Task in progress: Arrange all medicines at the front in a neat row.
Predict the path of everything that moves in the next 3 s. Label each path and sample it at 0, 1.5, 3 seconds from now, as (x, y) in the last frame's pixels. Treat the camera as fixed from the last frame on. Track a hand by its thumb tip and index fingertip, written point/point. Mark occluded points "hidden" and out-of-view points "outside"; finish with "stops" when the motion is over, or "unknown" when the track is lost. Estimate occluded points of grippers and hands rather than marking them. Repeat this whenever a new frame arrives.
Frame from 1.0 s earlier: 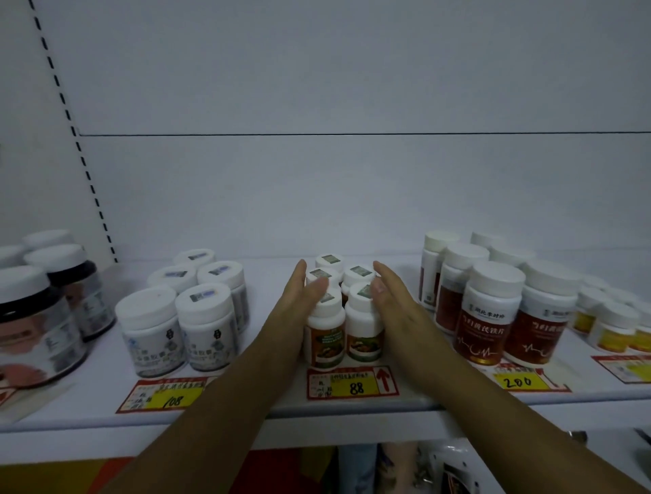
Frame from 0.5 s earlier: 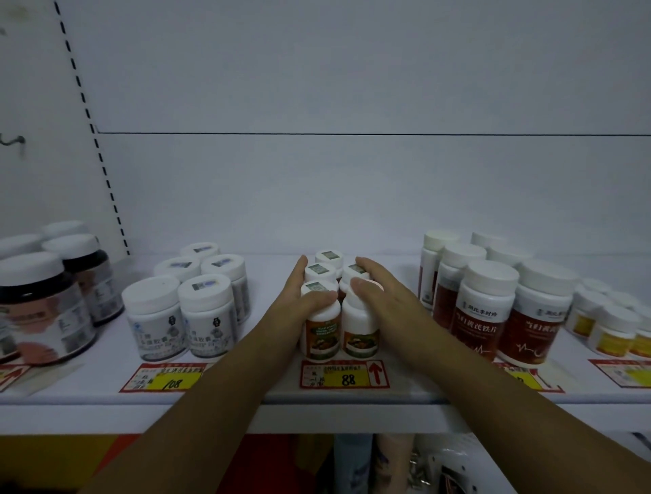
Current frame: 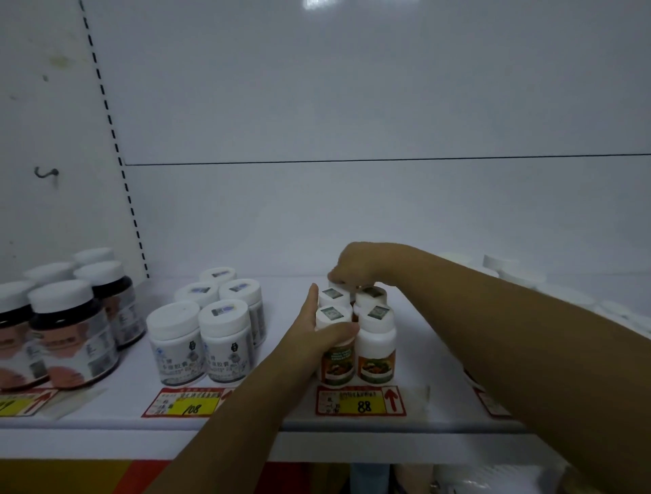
bunch of small white bottles with orange-green labels: (355, 341) (338, 340) (338, 340)
small white bottle with stickered cap: (341, 282) (307, 290) (307, 290)
bunch of white jars with pale labels: (207, 328) (200, 329) (156, 332)
left hand: (363, 328)/(342, 280) (189, 299)/(189, 271) (122, 289)/(117, 247)
right hand: (336, 272)/(348, 283) (243, 288)/(200, 298) (215, 292)/(257, 252)

